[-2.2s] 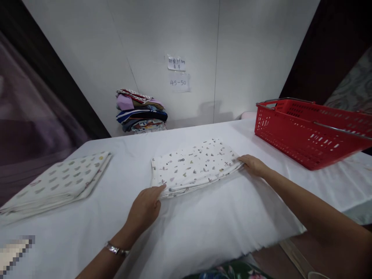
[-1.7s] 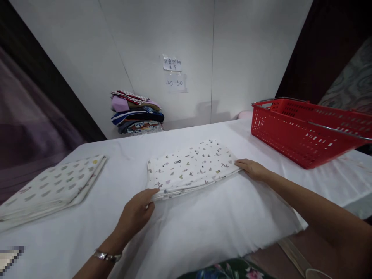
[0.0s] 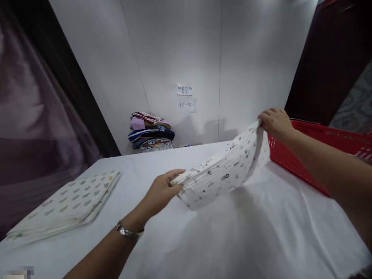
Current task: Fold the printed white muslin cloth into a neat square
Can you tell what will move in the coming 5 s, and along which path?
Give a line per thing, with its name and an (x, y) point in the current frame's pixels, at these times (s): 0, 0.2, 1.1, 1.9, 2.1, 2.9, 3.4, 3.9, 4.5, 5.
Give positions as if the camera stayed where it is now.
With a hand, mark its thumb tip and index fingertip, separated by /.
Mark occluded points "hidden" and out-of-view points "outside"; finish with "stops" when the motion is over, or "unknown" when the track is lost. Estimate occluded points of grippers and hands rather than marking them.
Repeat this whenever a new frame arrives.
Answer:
white muslin cloth with small mixed prints: (227, 168) (222, 171) (188, 192) (228, 193) (228, 195) (215, 183) (200, 176) (198, 183) stops
left hand: (184, 186)/(186, 172) (184, 210)/(192, 192) (163, 235)/(170, 221) (258, 273)/(255, 269) (181, 188)/(182, 189) (171, 175)/(167, 177) (159, 182)/(154, 186) (156, 195)/(151, 193) (180, 203)/(181, 206) (178, 203)/(179, 207)
right hand: (262, 121)/(259, 120) (220, 112)/(220, 113) (219, 182)/(220, 180) (261, 186)/(258, 179) (269, 190)/(269, 185) (247, 168)/(251, 168) (223, 178)/(221, 175) (221, 194)/(217, 196) (203, 202)/(201, 204) (205, 201)/(202, 202)

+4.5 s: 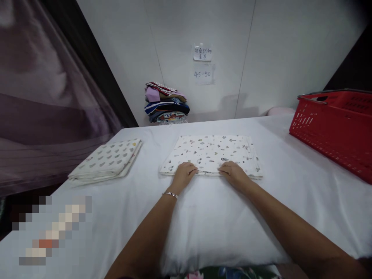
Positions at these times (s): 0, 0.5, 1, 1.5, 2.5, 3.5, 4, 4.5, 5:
left hand: (197, 170)/(198, 173) (195, 170)/(196, 173) (196, 172)/(201, 171) (198, 171)/(200, 173) (190, 174)/(196, 171) (173, 173)/(179, 171) (174, 172)/(178, 170) (174, 172)/(178, 169) (172, 174)/(179, 169)
right hand: (220, 172)/(217, 173) (222, 170)/(218, 171) (223, 173)/(217, 172) (222, 172)/(219, 173) (221, 175)/(217, 174) (221, 174)/(217, 174) (222, 174)/(217, 174) (261, 166)/(263, 174) (253, 170)/(259, 171)

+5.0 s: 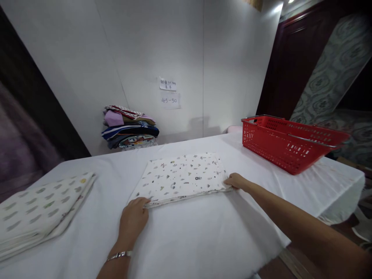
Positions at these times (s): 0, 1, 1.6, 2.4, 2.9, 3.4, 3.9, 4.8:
white muslin cloth with small mixed prints: (184, 176) (198, 178) stops
left hand: (142, 209)/(150, 201) (156, 220)/(167, 210) (162, 211)/(165, 209) (167, 210)/(169, 210) (166, 210)/(168, 213) (160, 214)/(163, 214) (145, 221)/(148, 221) (148, 221)/(149, 223)

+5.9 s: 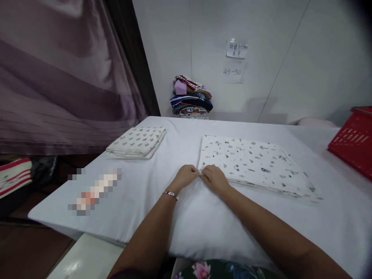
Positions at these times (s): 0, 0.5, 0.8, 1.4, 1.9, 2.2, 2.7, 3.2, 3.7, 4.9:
white muslin cloth with small mixed prints: (249, 161) (249, 162) (247, 163) (248, 162) (248, 163) (246, 162) (245, 160) (243, 158) (238, 160) (240, 158)
left hand: (197, 173)/(197, 176) (199, 172)/(196, 176) (200, 174)/(197, 174) (199, 175)/(195, 171) (197, 176)/(195, 172) (193, 176)/(193, 171) (193, 174)/(193, 170) (196, 160)/(191, 158) (205, 139)/(200, 138) (219, 143)/(214, 137)
right hand: (202, 176)/(202, 176) (204, 172)/(203, 174) (204, 171)/(202, 172) (202, 177)/(199, 177) (206, 182)/(200, 179) (241, 184)/(235, 178) (301, 194)/(295, 188) (291, 170)/(285, 168) (274, 146)/(277, 143) (247, 146)/(247, 141)

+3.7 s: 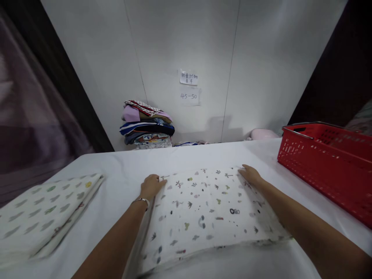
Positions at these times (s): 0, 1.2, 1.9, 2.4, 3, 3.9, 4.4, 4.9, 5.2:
left hand: (164, 180)/(159, 179) (183, 183)/(177, 174) (183, 182)/(177, 173) (183, 182)/(177, 173) (176, 177)/(175, 171) (176, 218)/(174, 202) (180, 241)/(179, 224) (181, 249)/(180, 228) (180, 248)/(180, 228)
right hand: (239, 170)/(241, 165) (214, 178)/(213, 169) (223, 173)/(224, 165) (227, 173)/(227, 167) (241, 172)/(236, 166) (273, 197)/(267, 191) (296, 227)/(292, 230) (284, 219)/(289, 225) (284, 217)/(294, 226)

